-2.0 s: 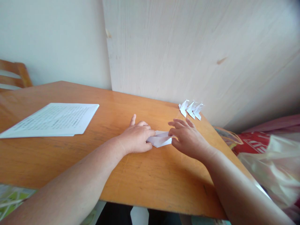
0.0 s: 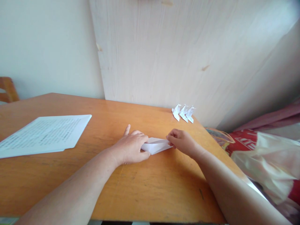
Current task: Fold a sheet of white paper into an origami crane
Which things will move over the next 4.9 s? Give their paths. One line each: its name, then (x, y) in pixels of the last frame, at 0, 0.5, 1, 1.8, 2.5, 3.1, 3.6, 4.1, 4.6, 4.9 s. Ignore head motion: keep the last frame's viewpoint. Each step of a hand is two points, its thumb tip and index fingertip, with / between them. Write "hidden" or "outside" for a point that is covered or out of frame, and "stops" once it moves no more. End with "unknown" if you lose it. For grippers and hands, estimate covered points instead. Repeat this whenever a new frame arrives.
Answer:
white folded origami paper: (155, 146) (154, 146) (155, 146) (151, 146) (149, 146) (147, 147) (148, 146) (153, 148) (158, 146) (155, 151)
left hand: (149, 152)/(147, 149) (146, 145)/(150, 144) (146, 146)/(153, 145) (145, 147)/(150, 143) (141, 138)/(146, 140) (136, 138)/(132, 141) (133, 140)/(134, 140) (149, 150)/(155, 146) (150, 153)/(156, 149) (144, 150)/(158, 148)
right hand: (168, 138)/(170, 141) (170, 140)/(171, 144) (171, 140)/(173, 145) (157, 148)/(156, 151) (158, 152)/(153, 152) (158, 152)/(153, 152) (158, 152)/(151, 151) (159, 146)/(154, 147) (165, 139)/(166, 147) (163, 148)/(165, 157)

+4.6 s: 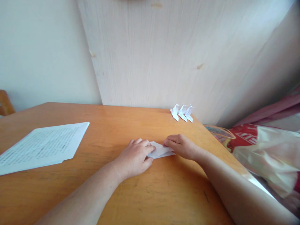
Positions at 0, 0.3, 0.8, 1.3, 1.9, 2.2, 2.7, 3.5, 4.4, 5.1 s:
white folded origami paper: (158, 150) (156, 155) (156, 155) (157, 155) (156, 156) (156, 156) (156, 156) (154, 155) (154, 152) (154, 152)
left hand: (151, 158)/(157, 152) (144, 154)/(159, 151) (146, 153)/(159, 150) (150, 159)/(161, 154) (155, 156)/(161, 154) (156, 155)/(162, 152) (155, 156)/(161, 154) (159, 151)/(166, 142) (158, 150)/(159, 143) (156, 149)/(158, 146)
right hand: (166, 142)/(167, 150) (164, 151)/(167, 161) (165, 150)/(163, 153) (163, 165)/(159, 152) (160, 159)/(160, 154) (161, 158)/(160, 153) (166, 158)/(162, 153) (164, 152)/(162, 150) (163, 152)/(161, 152) (161, 151)/(159, 152)

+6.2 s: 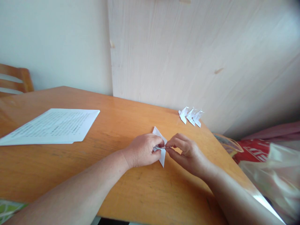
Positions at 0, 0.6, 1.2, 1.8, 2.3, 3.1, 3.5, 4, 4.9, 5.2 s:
white folded origami paper: (161, 148) (159, 144) (160, 145) (159, 145) (161, 156) (163, 159) (162, 159) (165, 156) (162, 157) (161, 158)
left hand: (158, 149)/(162, 149) (154, 142)/(161, 139) (157, 145)/(160, 144) (156, 145)/(161, 145) (156, 153)/(165, 154) (158, 159)/(167, 163) (158, 157)/(166, 158) (155, 161)/(166, 158) (151, 145)/(153, 148) (148, 156)/(153, 153)
right hand: (169, 149)/(166, 149) (166, 162)/(163, 159) (166, 148)/(160, 147) (163, 151)/(158, 152) (170, 143)/(164, 143) (172, 140)/(166, 135) (166, 143)/(163, 138) (170, 141)/(167, 137) (165, 151)/(164, 146) (164, 154)/(160, 150)

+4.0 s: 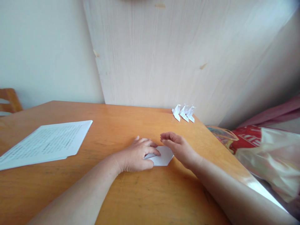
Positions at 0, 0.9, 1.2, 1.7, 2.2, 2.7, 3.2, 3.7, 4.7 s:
white folded origami paper: (161, 157) (157, 158) (156, 159) (157, 159) (157, 159) (154, 161) stops
left hand: (151, 164)/(162, 158) (144, 148)/(147, 150) (143, 160)/(147, 156) (137, 164)/(144, 162) (142, 161)/(142, 157) (140, 162)/(140, 157) (138, 162)/(140, 158) (137, 162)/(139, 157) (140, 159)/(139, 155)
right hand: (163, 141)/(161, 138) (159, 152)/(158, 147) (159, 155)/(155, 152) (158, 155)/(155, 154) (155, 157)/(152, 156) (149, 162)/(146, 161) (146, 164)/(143, 166) (148, 164)/(141, 166) (150, 160)/(148, 160)

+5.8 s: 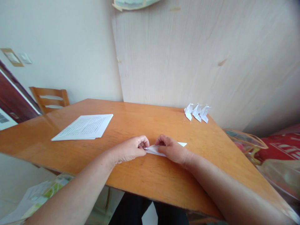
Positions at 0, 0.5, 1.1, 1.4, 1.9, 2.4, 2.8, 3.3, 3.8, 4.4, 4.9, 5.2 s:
white folded origami paper: (158, 150) (158, 150) (159, 150) (159, 150) (158, 150) (160, 150) (165, 149) (166, 153) (158, 157) (161, 158) stops
left hand: (145, 152)/(148, 149) (145, 152)/(147, 151) (150, 145)/(149, 143) (149, 147)/(149, 144) (148, 146)/(147, 146) (149, 147)/(152, 148) (160, 157)/(163, 156) (161, 152)/(157, 154) (165, 156)/(161, 151) (170, 157)/(168, 149) stops
right hand: (160, 150)/(157, 148) (160, 150)/(157, 148) (160, 149)/(158, 147) (161, 150)/(158, 147) (160, 151)/(157, 147) (162, 147)/(158, 146) (166, 135)/(165, 137) (171, 144)/(165, 144) (170, 153)/(169, 155) (174, 138)/(172, 138) (169, 141)/(167, 139) (167, 140)/(167, 138)

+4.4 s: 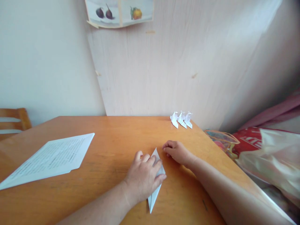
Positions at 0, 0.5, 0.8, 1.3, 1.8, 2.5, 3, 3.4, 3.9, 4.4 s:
white folded origami paper: (157, 178) (157, 179) (156, 177) (155, 174) (155, 172) (156, 177) stops
left hand: (166, 176)/(162, 166) (167, 180)/(162, 167) (166, 179)/(162, 165) (165, 182)/(162, 168) (165, 183)/(160, 170) (167, 184)/(163, 167) stops
right hand: (166, 151)/(164, 151) (162, 155)/(160, 153) (160, 155)/(159, 152) (159, 151)/(158, 151) (157, 147)/(159, 147) (159, 148)/(160, 151) (158, 150)/(159, 152) (158, 148)/(160, 150) (155, 156)/(161, 152) (155, 153)/(161, 151)

